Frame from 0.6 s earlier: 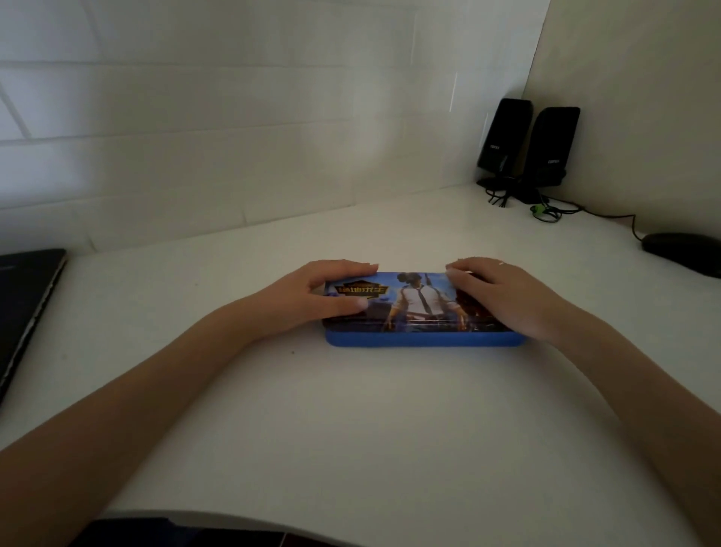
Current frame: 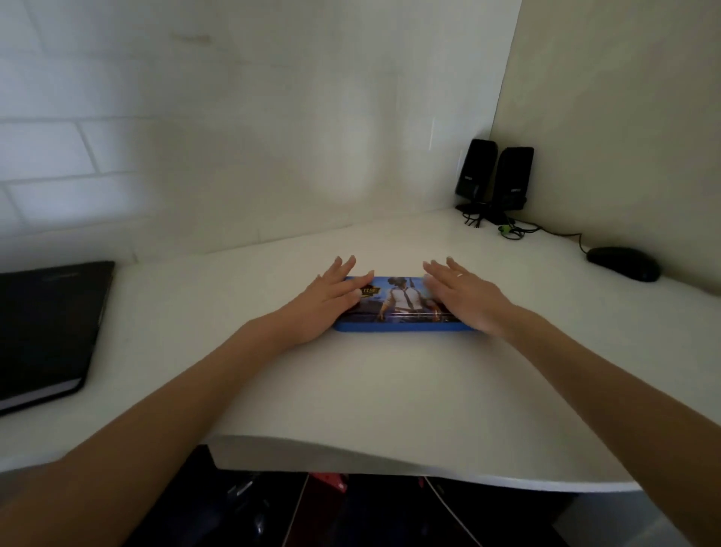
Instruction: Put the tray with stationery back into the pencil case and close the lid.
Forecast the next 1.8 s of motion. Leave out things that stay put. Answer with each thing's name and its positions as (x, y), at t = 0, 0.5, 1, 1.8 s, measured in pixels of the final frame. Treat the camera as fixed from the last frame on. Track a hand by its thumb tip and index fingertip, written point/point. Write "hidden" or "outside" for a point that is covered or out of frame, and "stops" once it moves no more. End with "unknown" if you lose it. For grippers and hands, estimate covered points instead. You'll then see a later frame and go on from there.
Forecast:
blue pencil case with printed lid: (406, 303) (404, 303) (329, 295) (187, 259)
left hand: (356, 289)/(371, 270) (397, 315)/(395, 272) (344, 307)/(328, 264) (199, 267)/(178, 236)
right hand: (428, 275)/(426, 260) (413, 291)/(416, 265) (363, 297)/(347, 275) (217, 256)/(205, 244)

